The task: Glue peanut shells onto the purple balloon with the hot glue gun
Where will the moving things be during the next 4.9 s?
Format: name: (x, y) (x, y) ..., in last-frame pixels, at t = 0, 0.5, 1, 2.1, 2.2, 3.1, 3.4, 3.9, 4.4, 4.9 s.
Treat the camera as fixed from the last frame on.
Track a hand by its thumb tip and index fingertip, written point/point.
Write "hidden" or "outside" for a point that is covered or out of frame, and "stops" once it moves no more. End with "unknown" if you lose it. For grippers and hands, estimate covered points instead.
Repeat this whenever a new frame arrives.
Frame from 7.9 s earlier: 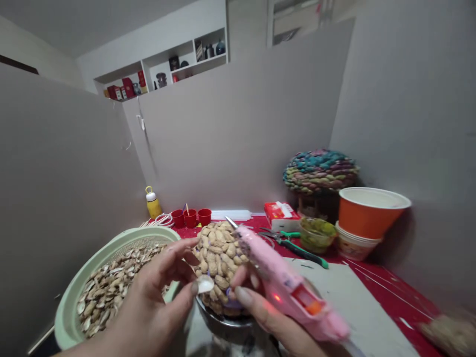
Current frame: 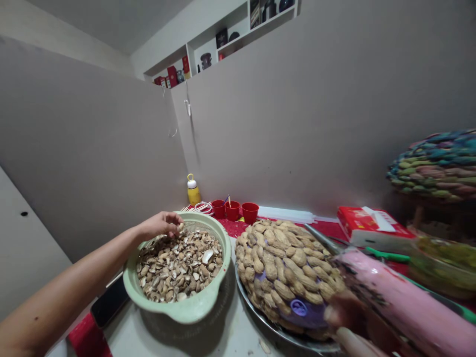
pink hot glue gun: hidden hidden outside (406, 321) (396, 318) (393, 291) (405, 316) (406, 312) (392, 309) (395, 316)
tan peanut shell: (179, 227) (189, 228) (209, 241) (318, 327) (312, 325) (321, 303) (337, 329) (328, 327) (333, 328) (329, 329)
left hand: (184, 232)/(184, 226) (194, 229)/(194, 223) (214, 245)/(213, 236) (314, 325)/(300, 299) (308, 319)/(290, 298) (196, 254)/(198, 230) (304, 328)/(295, 318) (332, 329)/(308, 303) (341, 341)/(315, 311) (338, 341)/(309, 313)

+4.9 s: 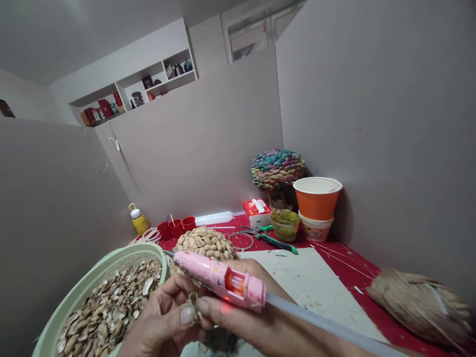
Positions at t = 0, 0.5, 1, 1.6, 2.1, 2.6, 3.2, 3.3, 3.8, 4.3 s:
pink hot glue gun: (218, 278) (217, 279) (219, 274) (216, 288) (233, 253) (241, 226) (222, 307) (228, 336) outside outside
tan peanut shell: (194, 305) (198, 310) (193, 311) (192, 305) (185, 311) (179, 316) (175, 331) (182, 343) outside outside
left hand: (197, 311)/(193, 301) (202, 316)/(205, 293) (192, 315)/(199, 291) (194, 311)/(197, 274) unknown
right hand: (204, 306)/(211, 313) (204, 308)/(217, 315) (205, 307)/(210, 318) (201, 310)/(220, 314) (210, 274)/(225, 287) (219, 239)/(222, 248) (183, 333)/(191, 325) outside/(192, 352) outside outside

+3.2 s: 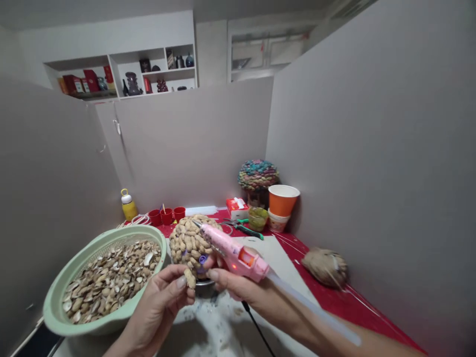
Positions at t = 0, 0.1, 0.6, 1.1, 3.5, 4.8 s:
pink hot glue gun: (234, 253) (235, 270) (240, 294) (244, 304) (275, 257) (274, 258)
tan peanut shell: (190, 278) (196, 285) (212, 317) (218, 328) (250, 262) (249, 264)
left hand: (188, 280)/(188, 272) (193, 288)/(194, 278) (212, 319)/(209, 301) (216, 329)/(207, 311) (210, 285)/(187, 238) (202, 233)/(186, 214)
right hand: (209, 268)/(210, 266) (208, 287)/(209, 283) (212, 312)/(217, 318) (218, 324)/(227, 334) (250, 258)/(253, 260) (251, 260)/(254, 262)

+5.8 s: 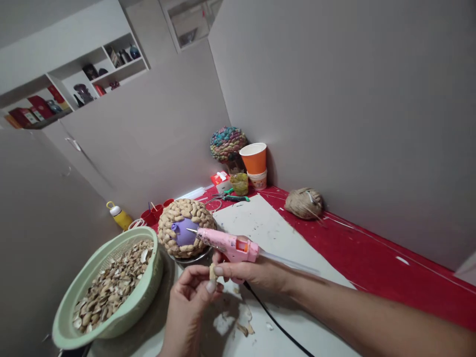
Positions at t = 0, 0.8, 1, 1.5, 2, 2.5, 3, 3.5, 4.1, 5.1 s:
pink hot glue gun: (229, 245) (225, 260) (226, 255) (228, 255) (228, 257) (229, 254) (229, 251) (227, 257) (225, 252) (222, 258)
tan peanut shell: (213, 273) (209, 283) (208, 280) (212, 282) (211, 281) (212, 282) (211, 286) (212, 283) (213, 288) (214, 302)
left hand: (217, 281)/(211, 275) (217, 289)/(209, 282) (210, 284)/(204, 276) (212, 283)/(207, 274) (213, 284)/(209, 279) (214, 286)/(209, 281) (213, 287)/(209, 281) (214, 284)/(211, 281) (214, 288)/(212, 286) (215, 290)/(212, 298)
right hand: (212, 270)/(216, 273) (208, 281)/(216, 275) (208, 276)/(215, 274) (211, 275)/(214, 271) (212, 276)/(216, 273) (212, 275)/(216, 275) (210, 273)/(216, 278) (211, 277)/(216, 274) (209, 280)/(218, 281) (208, 288)/(215, 286)

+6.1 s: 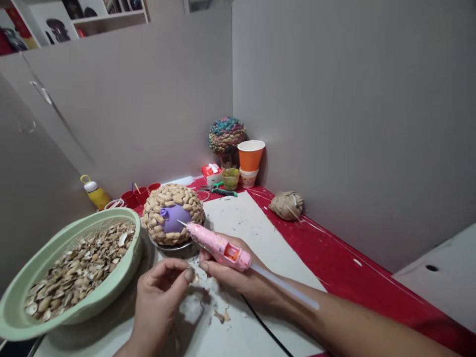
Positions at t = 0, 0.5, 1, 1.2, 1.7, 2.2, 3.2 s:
pink hot glue gun: (219, 247) (216, 257) (215, 268) (214, 279) (214, 264) (216, 247) (225, 249)
tan peanut shell: (193, 275) (197, 277) (198, 282) (196, 278) (192, 269) (193, 271) (180, 260)
left hand: (193, 271)/(190, 272) (198, 275)/(197, 277) (195, 277)/(196, 283) (198, 273)/(198, 275) (188, 263)/(185, 263) (194, 269)/(192, 267) (178, 259)/(178, 257)
right hand: (203, 265)/(207, 264) (202, 270)/(210, 267) (198, 274)/(213, 275) (199, 285)/(211, 283) (196, 274)/(204, 272) (193, 269)/(203, 272) (202, 264)/(213, 263)

